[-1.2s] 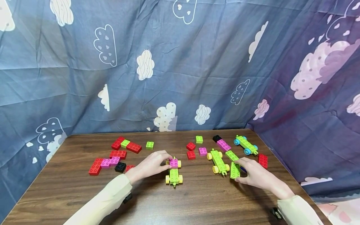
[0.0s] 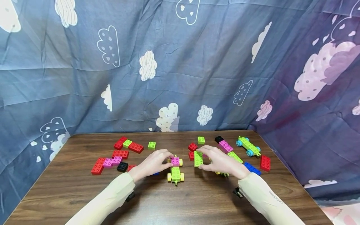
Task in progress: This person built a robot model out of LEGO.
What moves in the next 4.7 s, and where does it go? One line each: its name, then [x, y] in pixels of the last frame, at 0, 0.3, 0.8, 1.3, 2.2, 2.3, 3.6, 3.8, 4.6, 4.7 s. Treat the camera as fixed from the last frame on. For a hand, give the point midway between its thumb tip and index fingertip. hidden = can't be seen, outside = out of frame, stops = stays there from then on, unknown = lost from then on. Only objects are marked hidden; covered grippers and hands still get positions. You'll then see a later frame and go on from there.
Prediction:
lime green 2x4 brick: [198, 159] [193, 160] [188, 161] [183, 161] [178, 162] [178, 162] [177, 161] stops
left hand: [179, 162] [179, 161] [177, 163] [175, 167] stops
right hand: [203, 159] [198, 160] [193, 160] [188, 161] [184, 161] stops

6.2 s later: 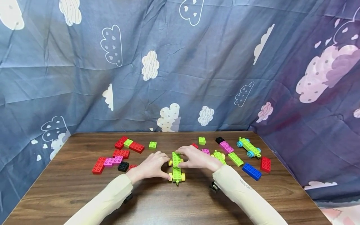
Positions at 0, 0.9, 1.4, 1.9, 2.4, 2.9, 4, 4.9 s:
right hand: [182, 160] [182, 160] [182, 160] [182, 160] [182, 160] [184, 159] [183, 160] [194, 145]

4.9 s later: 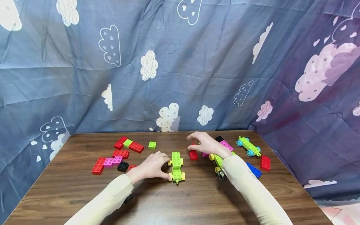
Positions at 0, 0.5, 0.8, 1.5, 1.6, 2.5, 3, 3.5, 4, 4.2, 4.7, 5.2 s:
red 2x2 brick: [193, 155] [193, 155] [192, 156] [194, 160] [194, 160] [194, 159] [190, 153] [185, 153] [181, 152] [180, 152] [178, 152] [177, 152]
right hand: [193, 144] [198, 151] [199, 156] [200, 160] [200, 161] [199, 160] [196, 155] [190, 154] [187, 154] [185, 153] [183, 153] [181, 154]

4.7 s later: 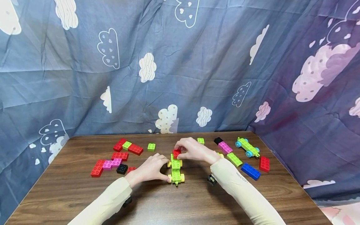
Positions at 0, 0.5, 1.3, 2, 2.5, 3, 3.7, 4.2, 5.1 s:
left hand: [175, 171] [175, 171] [175, 171] [177, 164] stops

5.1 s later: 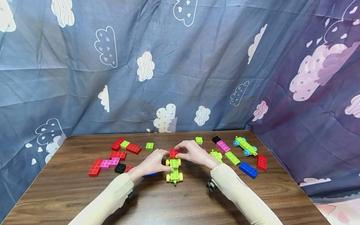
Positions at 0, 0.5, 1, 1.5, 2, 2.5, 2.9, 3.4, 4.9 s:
lime green 2x4 brick: [174, 162] [174, 162] [174, 162] [174, 162] [174, 157] [174, 152] [174, 151] [173, 148] [173, 145]
red 2x2 brick: [173, 154] [174, 153] [174, 154] [174, 154] [174, 148] [173, 144] [173, 142] [173, 140] [173, 137]
green yellow-wheeled car base with pink brick: [174, 173] [174, 173] [174, 173] [174, 173] [174, 167] [174, 162] [174, 160] [173, 158] [173, 155]
green car base with yellow wheels: [217, 157] [217, 157] [217, 157] [217, 157] [219, 164] [220, 163] [221, 166] [221, 170] [206, 177]
left hand: [177, 162] [177, 162] [176, 166] [175, 169] [175, 164] [175, 159] [175, 158] [175, 158] [174, 153]
right hand: [180, 153] [181, 153] [186, 151] [196, 150] [214, 155] [219, 160] [223, 161] [224, 167] [214, 176]

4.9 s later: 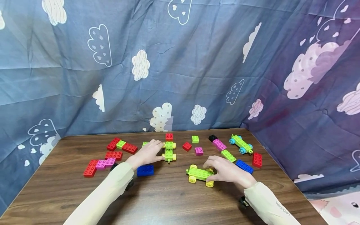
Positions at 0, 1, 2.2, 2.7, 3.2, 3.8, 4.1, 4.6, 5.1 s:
green car base with yellow wheels: [200, 175] [194, 177] [186, 178] [182, 179] stops
left hand: [170, 152] [178, 168] [183, 182] [183, 180] stops
right hand: [210, 174] [208, 174] [194, 170] [191, 171] [188, 171] [188, 171] [188, 170] [188, 170] [196, 160]

